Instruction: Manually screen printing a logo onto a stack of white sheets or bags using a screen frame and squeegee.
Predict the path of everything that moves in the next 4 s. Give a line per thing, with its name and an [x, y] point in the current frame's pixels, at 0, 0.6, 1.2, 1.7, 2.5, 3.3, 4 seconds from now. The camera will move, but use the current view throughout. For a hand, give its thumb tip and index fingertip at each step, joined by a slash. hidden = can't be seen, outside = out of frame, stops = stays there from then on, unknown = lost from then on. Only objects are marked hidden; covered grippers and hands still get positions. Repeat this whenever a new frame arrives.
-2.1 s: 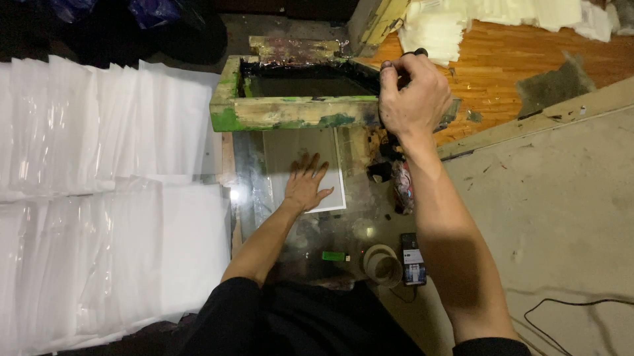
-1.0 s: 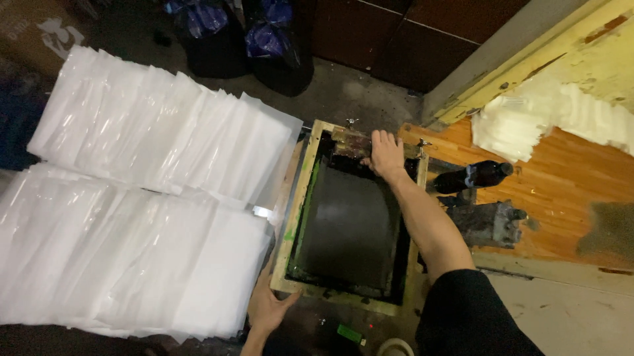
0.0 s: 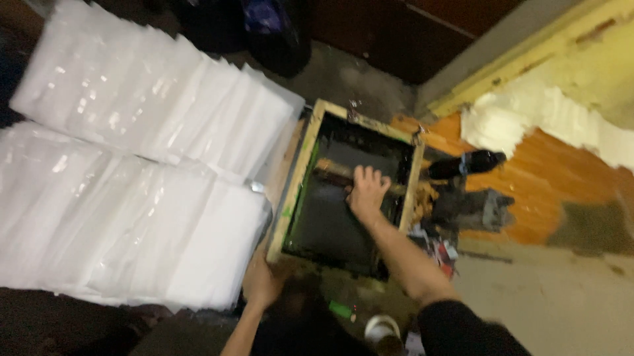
wooden screen printing frame: [347, 196] [377, 192] [430, 165] [415, 148] [427, 162] [427, 160] [347, 202]
wooden squeegee: [357, 180] [402, 220] [483, 126] [488, 118] [484, 128] [484, 127] [369, 140]
translucent white plastic bag: [344, 242] [344, 242] [321, 207] [118, 208] [105, 232] hidden hidden
translucent white plastic bag: hidden hidden hidden hidden [359, 230] [368, 218] hidden
left hand: [298, 263]/[274, 260] [324, 242]/[306, 224] [268, 226]/[265, 229] [169, 251]/[149, 226] [363, 247]/[363, 220] [373, 237]/[373, 209] [293, 267]/[276, 237]
right hand: [355, 189]/[358, 174] [405, 235]/[414, 216] [480, 151]/[505, 124] [484, 134]/[518, 120] [479, 152]/[507, 127] [478, 152]/[504, 127] [375, 153]/[369, 130]

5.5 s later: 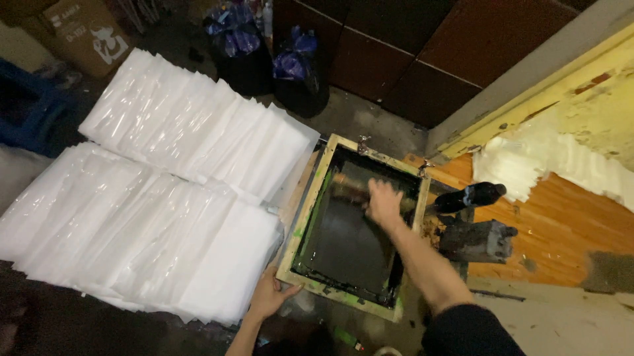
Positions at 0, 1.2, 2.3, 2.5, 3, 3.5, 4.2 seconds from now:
wooden screen printing frame: [355, 227] [431, 165] [428, 170] [425, 170] [430, 171] [381, 206] [357, 218]
wooden squeegee: [369, 195] [480, 123] [470, 126] [467, 127] [469, 124] [392, 249] [354, 260]
translucent white plastic bag: hidden [188, 220] [169, 218] [169, 218] hidden hidden hidden
translucent white plastic bag: hidden hidden [354, 232] [357, 230] [357, 231] [351, 271] hidden
left hand: [302, 284]/[281, 278] [149, 247]/[148, 257] [364, 258]/[368, 239] [364, 253]/[370, 235] [365, 254]/[370, 236] [325, 268]/[308, 243] [301, 279]/[291, 262]
right hand: [370, 209]/[371, 185] [489, 154]/[509, 130] [473, 157]/[496, 130] [470, 159]/[494, 131] [474, 153]/[497, 129] [412, 259]/[413, 239] [359, 267]/[358, 242]

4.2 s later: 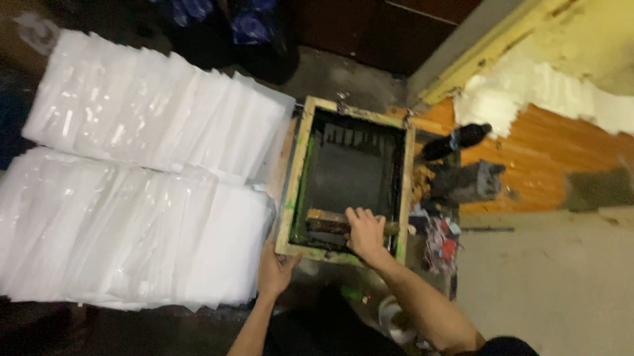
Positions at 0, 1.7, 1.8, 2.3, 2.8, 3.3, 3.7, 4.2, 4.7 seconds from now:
wooden screen printing frame: [347, 183] [399, 119] [400, 94] [399, 109] [418, 128] [409, 128] [401, 133] [344, 184] [346, 183]
wooden squeegee: [349, 224] [459, 58] [451, 46] [456, 55] [459, 72] [452, 85] [447, 92] [358, 135] [347, 227]
translucent white plastic bag: hidden [279, 201] [210, 200] [64, 251] [64, 251] hidden hidden hidden hidden
translucent white plastic bag: hidden hidden hidden [227, 247] [331, 215] [348, 194] [348, 198] hidden hidden
left hand: [300, 252]/[286, 237] [245, 214]/[245, 222] [183, 227]/[185, 233] [234, 256]/[222, 229] [343, 235]/[333, 206] [359, 214]/[350, 186] [361, 210]/[345, 196] [300, 252]/[276, 231] [302, 252]/[278, 229]
right hand: [354, 231]/[350, 207] [466, 91]/[485, 66] [464, 95]/[468, 98] [467, 88]/[488, 81] [465, 105]/[485, 76] [458, 120]/[476, 91] [455, 128]/[473, 95] [365, 145]/[363, 129] [350, 244]/[348, 214]

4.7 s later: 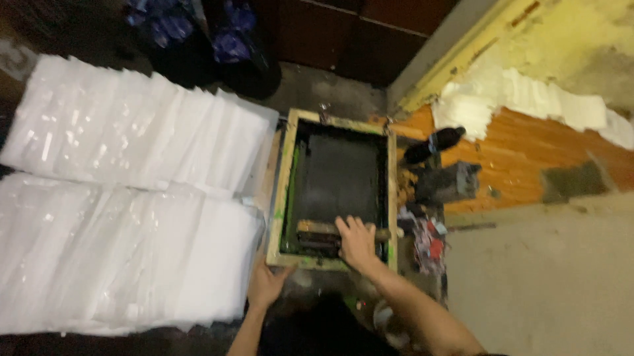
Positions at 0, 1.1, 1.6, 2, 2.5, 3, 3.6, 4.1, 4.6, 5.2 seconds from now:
wooden screen printing frame: [335, 193] [353, 176] [392, 136] [389, 110] [384, 116] [390, 128] [393, 126] [346, 179] [333, 187] [334, 184]
wooden squeegee: [339, 235] [361, 212] [427, 90] [438, 64] [428, 71] [421, 78] [423, 77] [355, 218] [339, 189] [335, 219]
translucent white plastic bag: hidden hidden [333, 205] [124, 210] [124, 210] [124, 210] hidden hidden hidden hidden
translucent white plastic bag: hidden hidden hidden hidden [222, 256] [328, 196] [333, 200] hidden hidden hidden
left hand: [296, 263]/[271, 242] [305, 237]/[290, 230] [293, 222]/[291, 225] [87, 252]/[59, 256] [228, 297]/[237, 277] [348, 228]/[349, 207] [355, 234]/[353, 211] [305, 255]/[287, 231] [299, 259]/[283, 258] [285, 268]/[269, 250]
right hand: [344, 252]/[339, 222] [380, 229]/[378, 208] [440, 121]/[446, 90] [451, 105]/[450, 87] [443, 98]/[457, 77] [434, 111]/[445, 76] [434, 105]/[446, 71] [362, 227]/[357, 205] [342, 201]/[341, 182] [340, 223]/[338, 213]

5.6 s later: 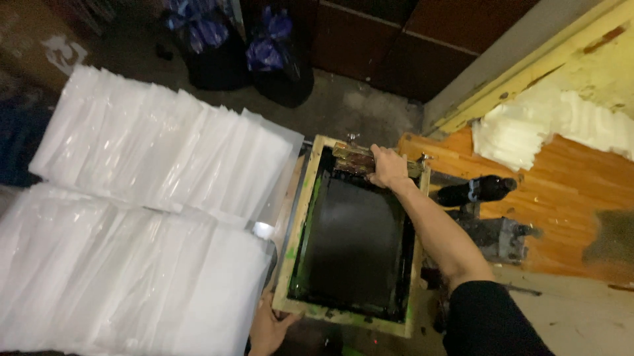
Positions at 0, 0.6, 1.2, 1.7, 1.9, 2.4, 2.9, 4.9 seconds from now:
wooden squeegee: [371, 161] [384, 190] stops
ink-stained gray jug: [495, 239] [487, 237] [445, 232] [421, 219] [414, 216] [435, 224] [474, 229] hidden
left hand: [299, 310]/[287, 303] [300, 311]/[287, 292] [303, 312]/[292, 301] [302, 313]/[284, 295] [302, 313]/[290, 305] [303, 312]/[288, 312] [301, 313]/[277, 281] [91, 292]/[59, 291]
right hand: [372, 178]/[374, 157] [470, 240]/[520, 277] [439, 245]/[459, 215] [427, 220]/[426, 219] [406, 208]/[397, 189] [428, 231]/[432, 200] [471, 235]/[504, 235] unknown

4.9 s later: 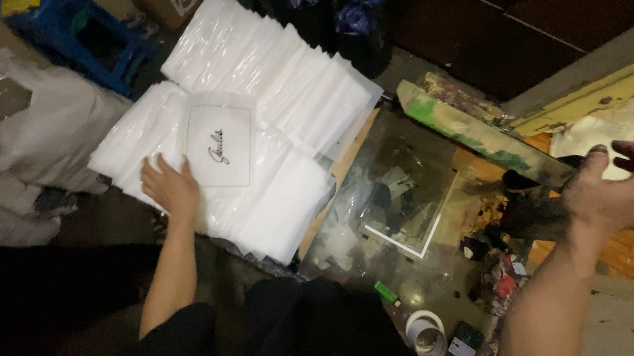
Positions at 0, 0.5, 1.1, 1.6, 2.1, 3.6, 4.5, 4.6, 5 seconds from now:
wooden screen printing frame: hidden [491, 135] [483, 136] [490, 131] [492, 129] [408, 183] stops
wooden squeegee: [466, 102] [466, 102] [466, 102] [466, 102] [466, 102] [438, 154] [445, 130] [444, 124] [441, 151]
translucent white plastic bag: hidden [337, 219] [408, 199] [412, 192] [414, 192] hidden hidden hidden hidden
left hand: [193, 166]/[172, 158] [334, 242]/[345, 228] [425, 217]/[427, 194] [385, 212]/[386, 190] [386, 216]/[386, 191] [351, 234]/[344, 217] [351, 233]/[335, 198] stops

